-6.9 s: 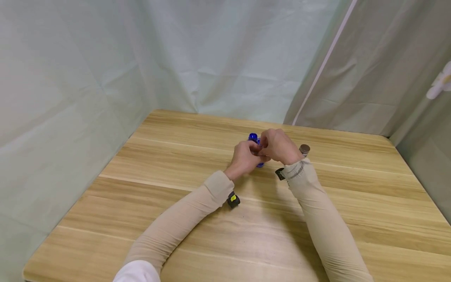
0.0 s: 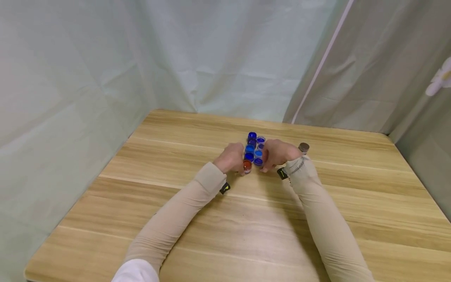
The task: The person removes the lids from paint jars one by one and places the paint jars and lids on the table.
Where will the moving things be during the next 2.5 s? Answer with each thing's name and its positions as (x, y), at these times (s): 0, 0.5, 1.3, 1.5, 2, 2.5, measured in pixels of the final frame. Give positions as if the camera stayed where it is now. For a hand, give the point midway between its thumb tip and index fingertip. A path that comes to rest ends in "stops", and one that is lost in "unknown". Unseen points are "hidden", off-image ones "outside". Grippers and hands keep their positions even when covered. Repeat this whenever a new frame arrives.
clear jar lid with red-orange paint: (265, 156) (258, 165) stops
right hand: (257, 168) (253, 170) (254, 161) (260, 152) (271, 148) (281, 145)

